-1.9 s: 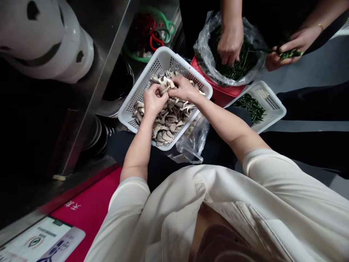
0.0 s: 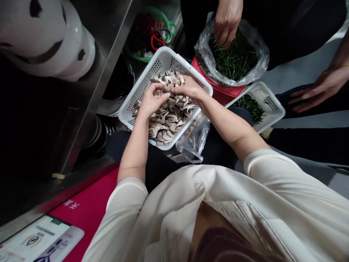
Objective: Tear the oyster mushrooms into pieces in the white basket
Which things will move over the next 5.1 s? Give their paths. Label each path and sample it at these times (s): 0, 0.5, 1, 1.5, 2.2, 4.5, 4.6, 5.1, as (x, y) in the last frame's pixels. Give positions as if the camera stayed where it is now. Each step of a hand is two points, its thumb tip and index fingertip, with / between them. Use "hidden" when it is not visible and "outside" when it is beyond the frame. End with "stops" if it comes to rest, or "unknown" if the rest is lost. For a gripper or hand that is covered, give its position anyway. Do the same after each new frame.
oyster mushroom cluster: (172, 83) (176, 81) (172, 87) (173, 86) (182, 77) hidden hidden hidden
left hand: (168, 93)/(162, 86) (166, 91)/(159, 83) (159, 92)/(159, 90) (171, 95)/(167, 89) (159, 88)/(150, 76) (161, 99)/(160, 94) (159, 98)/(158, 92) (168, 98)/(165, 93)
right hand: (167, 90)/(170, 84) (169, 89)/(173, 83) (177, 93)/(174, 85) (166, 91)/(173, 87) (172, 84)/(177, 80) (190, 88)/(194, 81) (185, 89)/(186, 82) (170, 96)/(172, 94)

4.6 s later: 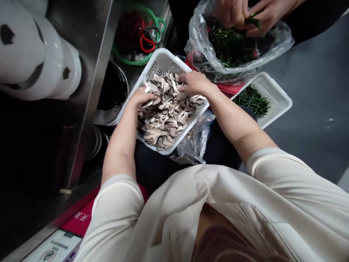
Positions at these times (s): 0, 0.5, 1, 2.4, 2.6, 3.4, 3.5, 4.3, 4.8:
oyster mushroom cluster: (151, 90) (160, 94) (162, 90) (158, 90) (159, 90) (161, 95) (163, 95) hidden hidden
left hand: (155, 101)/(154, 95) (164, 102)/(160, 96) (169, 98)/(163, 96) (168, 99)/(163, 95) (164, 99)/(162, 95) (162, 109)/(161, 105) (165, 109)/(165, 106) (139, 84)/(124, 71) (117, 83)/(118, 68)
right hand: (181, 89)/(182, 81) (166, 99)/(167, 97) (172, 93)/(173, 92) (165, 101)/(166, 96) (167, 101)/(168, 94) (170, 91)/(170, 87) (162, 94)/(166, 91) (161, 106)/(158, 104) (164, 83)/(164, 84)

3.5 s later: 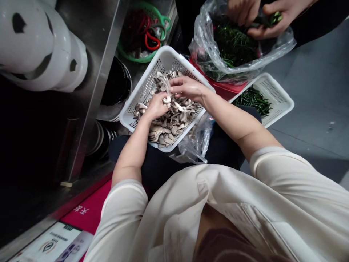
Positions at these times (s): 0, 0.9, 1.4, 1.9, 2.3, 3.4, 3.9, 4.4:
large oyster mushroom cluster: hidden (155, 130) (155, 130) (155, 130) (155, 130) (154, 125) (163, 86) (171, 89)
left hand: (168, 107)/(168, 103) (144, 80)/(130, 68) (123, 79)/(124, 64) (128, 79)/(130, 67) (134, 89)/(135, 76) (142, 86)/(140, 72) (164, 90)/(158, 76) (159, 97)/(147, 75)
right hand: (166, 90)/(170, 88) (164, 103)/(161, 102) (168, 81)/(168, 82) (150, 99)/(150, 100) (147, 100)/(147, 101) (161, 124)/(152, 119) (160, 95)/(161, 85) (173, 97)/(172, 85)

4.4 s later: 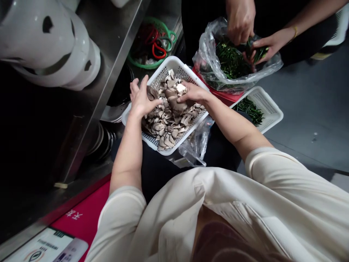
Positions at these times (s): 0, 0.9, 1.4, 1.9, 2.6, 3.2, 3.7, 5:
large oyster mushroom cluster: (177, 94) (177, 91) (178, 91) (175, 89) (173, 90) (175, 87) (179, 90) (172, 92)
left hand: (162, 101)/(152, 80) (170, 94)/(169, 96) (159, 92)/(160, 92) (165, 97)/(165, 93) (166, 98)/(164, 91) (172, 101)/(169, 94) (158, 98)/(156, 91) (158, 98)/(156, 94)
right hand: (175, 102)/(175, 91) (165, 97)/(169, 90) (176, 98)/(176, 91) (172, 93)/(173, 91) (168, 95)/(170, 94) (166, 96)/(171, 88) (176, 100)/(177, 89) (177, 97)/(182, 95)

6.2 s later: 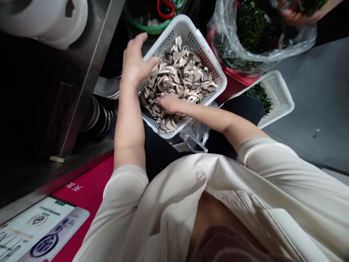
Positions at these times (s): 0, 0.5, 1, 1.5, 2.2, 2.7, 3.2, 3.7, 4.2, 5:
broad gray-capped oyster mushroom: hidden (174, 68) (181, 56) (182, 52) (189, 46) (186, 50) (184, 52) (183, 51) (190, 47) (183, 53)
left hand: (152, 68)/(146, 36) (171, 82)/(168, 64) (171, 68)/(167, 61) (173, 66)/(170, 56) (181, 82)/(177, 67) (179, 71)/(172, 69) (175, 60)/(167, 58) (178, 59)/(166, 59) (175, 54)/(163, 54) (177, 60)/(168, 61)
right hand: (165, 111)/(160, 103) (166, 78)/(170, 68) (172, 59)/(181, 52) (175, 56)/(183, 49) (186, 39)/(188, 38) unknown

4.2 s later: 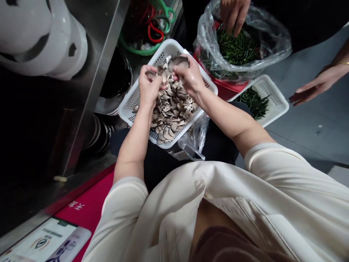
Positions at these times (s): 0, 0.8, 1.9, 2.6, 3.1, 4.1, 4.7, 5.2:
broad gray-capped oyster mushroom: (179, 64) (174, 69) hidden (174, 68) hidden hidden hidden hidden
left hand: (167, 70)/(156, 71) (169, 75)/(161, 77) (171, 90)/(163, 83) (156, 66)/(147, 63) (143, 69)/(142, 56) (150, 67)/(146, 71) (164, 68)/(159, 74) (171, 80)/(162, 73)
right hand: (170, 66)/(178, 58) (165, 76)/(171, 67) unknown

